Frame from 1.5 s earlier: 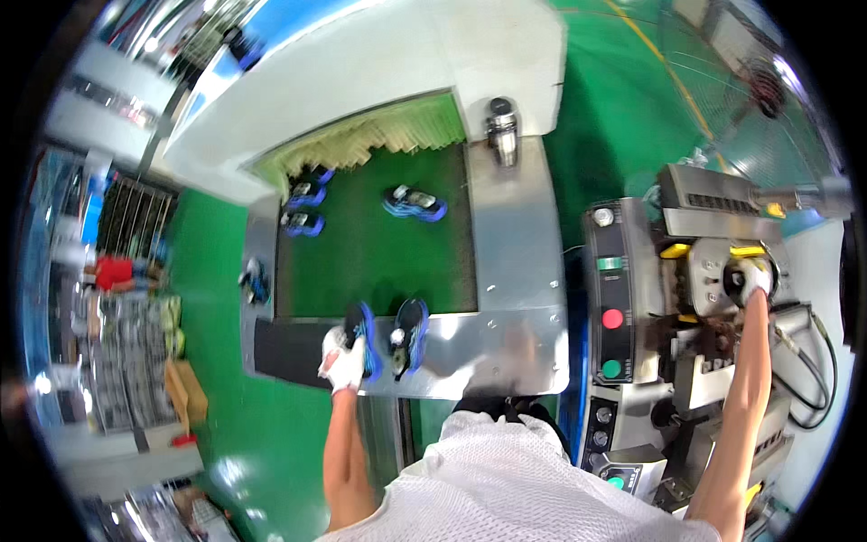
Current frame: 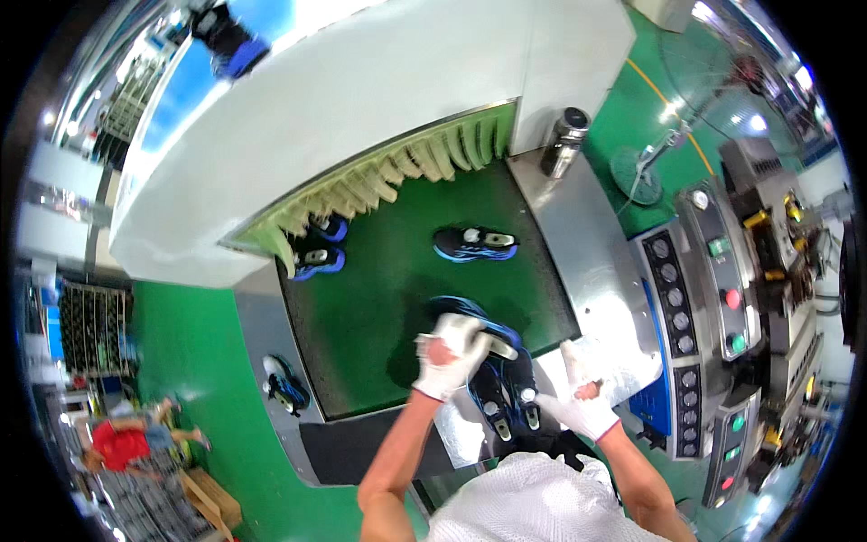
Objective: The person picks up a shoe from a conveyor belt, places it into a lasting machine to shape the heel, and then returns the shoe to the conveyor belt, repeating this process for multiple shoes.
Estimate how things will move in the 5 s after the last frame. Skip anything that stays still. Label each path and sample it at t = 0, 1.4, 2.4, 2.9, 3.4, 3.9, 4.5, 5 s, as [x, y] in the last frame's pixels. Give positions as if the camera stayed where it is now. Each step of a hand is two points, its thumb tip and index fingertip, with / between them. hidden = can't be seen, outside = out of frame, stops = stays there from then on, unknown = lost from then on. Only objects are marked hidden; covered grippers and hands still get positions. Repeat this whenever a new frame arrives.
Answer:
black and blue sneaker: [520, 388] [520, 388] [520, 388] [520, 388] [520, 388] [520, 364] [599, 354] outside
black and blue sneaker: [477, 325] [742, 493] [745, 471] [769, 372] [780, 375] stops
black and blue sneaker: hidden [793, 406] [784, 385] [649, 374] [557, 341] [566, 357] [623, 377] outside
left hand: [485, 339]/[479, 328] [786, 404]/[794, 379] [783, 384]/[783, 371] [631, 379]/[626, 349] [559, 358]/[527, 343] [533, 389]/[498, 372] [589, 382]/[579, 350] outside/[669, 527]
right hand: [538, 400]/[568, 346] [727, 505]/[724, 483] [728, 477]/[727, 475] [768, 366]/[767, 377] [782, 378]/[793, 379] [627, 395]/[655, 361] [621, 387]/[619, 399] outside

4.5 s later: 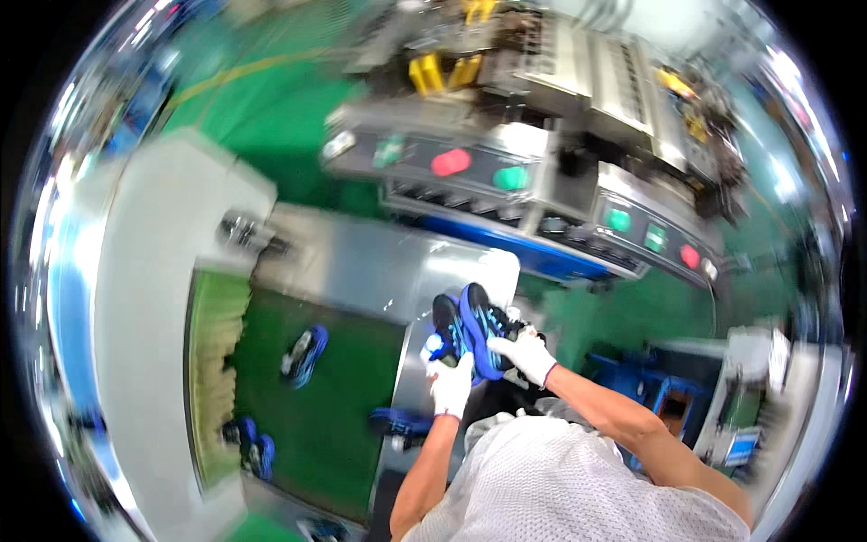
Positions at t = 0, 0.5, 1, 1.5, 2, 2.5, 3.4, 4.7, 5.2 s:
black and blue sneaker: hidden hidden hidden hidden hidden hidden [433, 28] [361, 291] [393, 389]
black and blue sneaker: [451, 335] [697, 377] [753, 409] hidden hidden hidden hidden hidden hidden
black and blue sneaker: [303, 355] [303, 355] [303, 355] [303, 355] [301, 370] [346, 367] [589, 156] [438, 60] [422, 69]
black and blue sneaker: [486, 329] [703, 417] [728, 464] hidden hidden hidden hidden hidden hidden
left hand: [470, 360]/[437, 347] [685, 394]/[694, 356] [744, 412]/[753, 390] [471, 305]/[459, 298] [307, 368]/[283, 374] [369, 368]/[359, 359] [416, 78]/[411, 57] [371, 311]/[339, 298] [398, 390]/[381, 409]
right hand: [487, 345]/[513, 336] [695, 424]/[690, 428] [727, 458]/[724, 476] [622, 365]/[624, 353] [576, 362]/[584, 348] [414, 385]/[402, 349] [609, 194]/[570, 173] [430, 52]/[439, 50] [412, 62]/[426, 63]

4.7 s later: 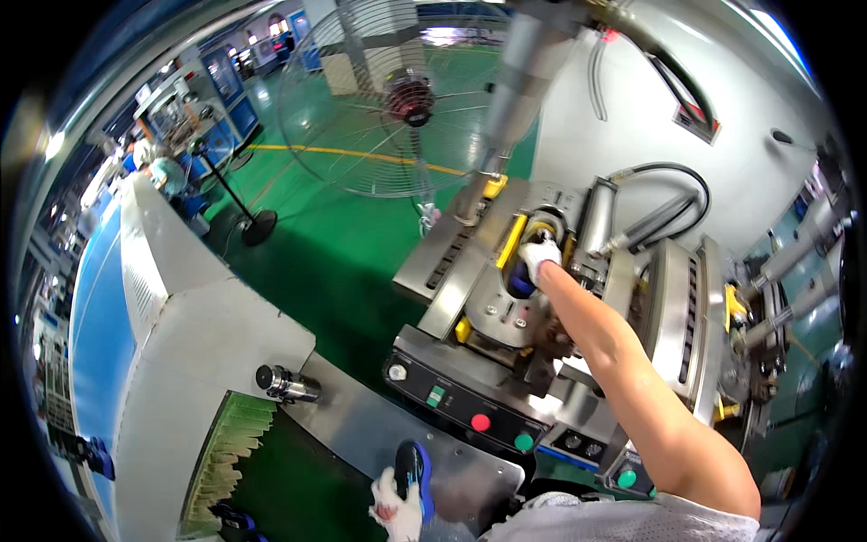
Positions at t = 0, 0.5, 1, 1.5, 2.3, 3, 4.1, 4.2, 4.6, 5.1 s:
black and blue sneaker: [413, 478] outside [395, 541] outside stops
black and blue sneaker: [719, 337] [719, 337] [719, 337] [719, 337] [719, 337] [719, 337] [693, 376] [662, 419] [425, 532] [414, 534]
black and blue sneaker: [531, 260] [511, 256] [516, 264] [521, 254] hidden hidden hidden hidden hidden hidden
black and blue sneaker: outside outside outside outside [293, 540] [670, 530] [734, 416] [718, 368] [677, 333] [691, 361]
left hand: [416, 492]/[390, 473] outside outside outside [309, 536]/[304, 532] [647, 470]/[664, 440] [674, 392]/[663, 363] [626, 439]/[627, 403] [420, 540]/[384, 536] [434, 541]/outside
right hand: [526, 249]/[534, 246] [504, 247]/[516, 248] [501, 259]/[508, 236] [540, 423]/[544, 380] outside/[469, 516] [650, 539]/[651, 523] [717, 435]/[712, 429] [714, 369]/[706, 363] [669, 326]/[681, 328] [581, 468]/[598, 433]

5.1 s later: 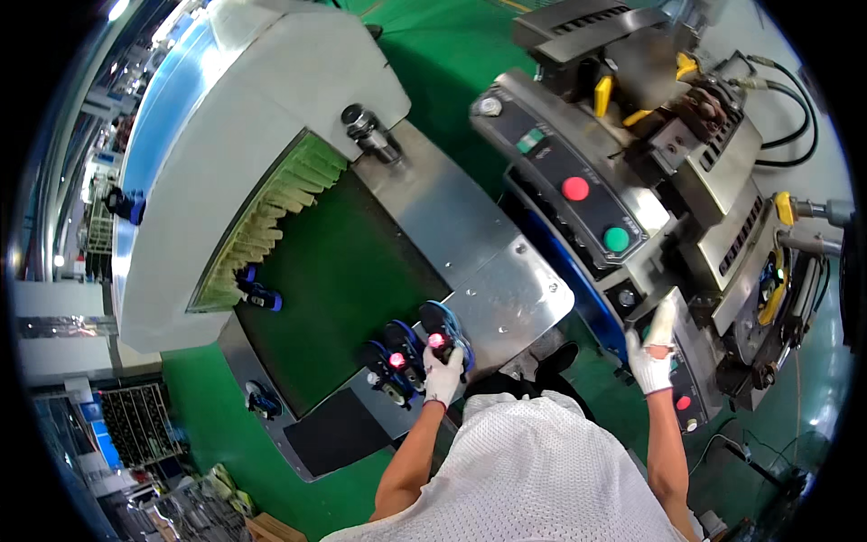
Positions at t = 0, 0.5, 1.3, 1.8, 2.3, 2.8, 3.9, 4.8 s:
black and blue sneaker: [405, 352] [403, 353] [611, 446] outside outside hidden hidden hidden
black and blue sneaker: [444, 335] [440, 334] [612, 462] outside outside hidden hidden hidden
black and blue sneaker: [260, 297] [260, 297] [260, 297] [260, 297] [260, 297] [260, 297] [396, 304] [683, 296]
left hand: [460, 352]/[428, 346] [435, 366]/[399, 358] [579, 451]/[611, 420] outside [618, 467]/[621, 455] [329, 322]/[316, 312] [400, 336]/[395, 322] [615, 110]/[627, 90]
right hand: [634, 332]/[667, 298] [447, 363]/[460, 330] [598, 466]/[587, 465] outside [634, 510]/[641, 504] [579, 424]/[593, 416] [401, 334]/[401, 308] [715, 334]/[695, 290]

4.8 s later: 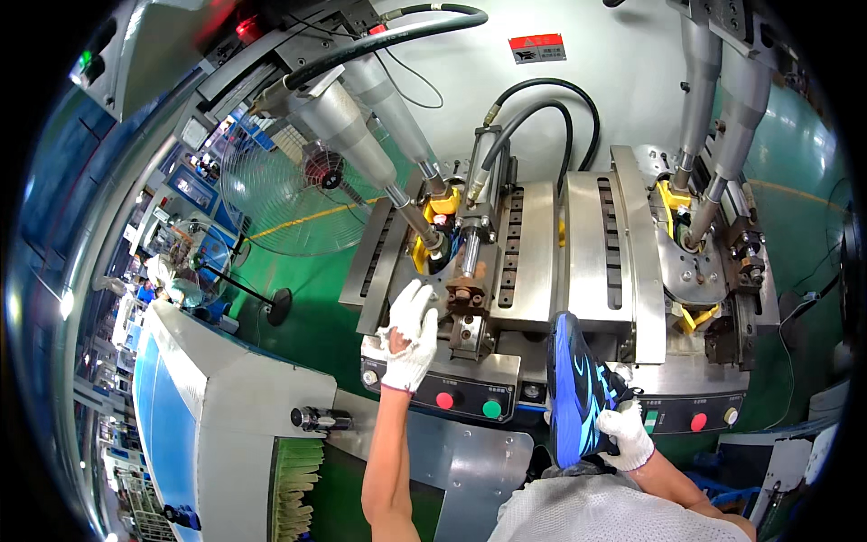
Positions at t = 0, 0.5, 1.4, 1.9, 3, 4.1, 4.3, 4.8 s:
black and blue sneaker: [439, 244] [456, 238] [396, 394] [461, 508] outside stops
black and blue sneaker: [685, 228] [685, 228] [685, 228] [685, 228] [685, 228] [685, 228] [685, 228] [659, 270]
black and blue sneaker: [580, 390] [574, 373] [423, 278] [461, 252] hidden hidden hidden hidden
black and blue sneaker: outside outside outside outside outside [422, 487] [508, 502] [700, 455]
left hand: [431, 314]/[428, 291] [454, 268]/[454, 246] [400, 415]/[390, 399] [468, 516]/[454, 510] outside/[301, 538] [455, 502]/[446, 492] [509, 472]/[487, 440] [655, 286]/[631, 262]
right hand: [598, 417]/[579, 384] [587, 391]/[572, 366] [436, 264]/[440, 258] [469, 241]/[475, 239] [564, 410]/[556, 380] [470, 506]/[456, 478] [523, 492]/[532, 465] [686, 481]/[680, 466]

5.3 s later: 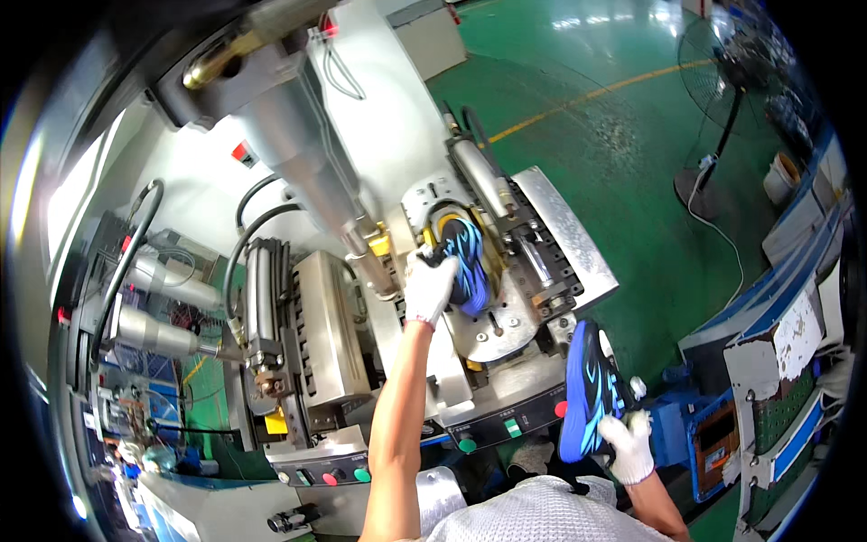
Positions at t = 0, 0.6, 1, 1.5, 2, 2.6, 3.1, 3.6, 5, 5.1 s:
black and blue sneaker: outside outside outside outside outside [616, 510] [803, 376] [795, 392] hidden hidden
black and blue sneaker: [463, 266] [425, 536] outside outside [437, 537] [655, 506] [802, 443] hidden hidden hidden
black and blue sneaker: [592, 392] [462, 255] [418, 308] hidden hidden hidden hidden hidden hidden hidden
left hand: [455, 260]/[426, 254] outside outside outside outside [603, 530]/[597, 506] [787, 391]/[792, 355] [524, 502]/[514, 497] outside outside
right hand: [594, 428]/[604, 414] [464, 254]/[478, 242] [434, 322]/[437, 277] [484, 493]/[445, 472] outside/[461, 525] [649, 522]/[665, 500] [799, 437]/[805, 444] [635, 477]/[635, 457] [503, 520]/[492, 510] [494, 531]/[483, 518]

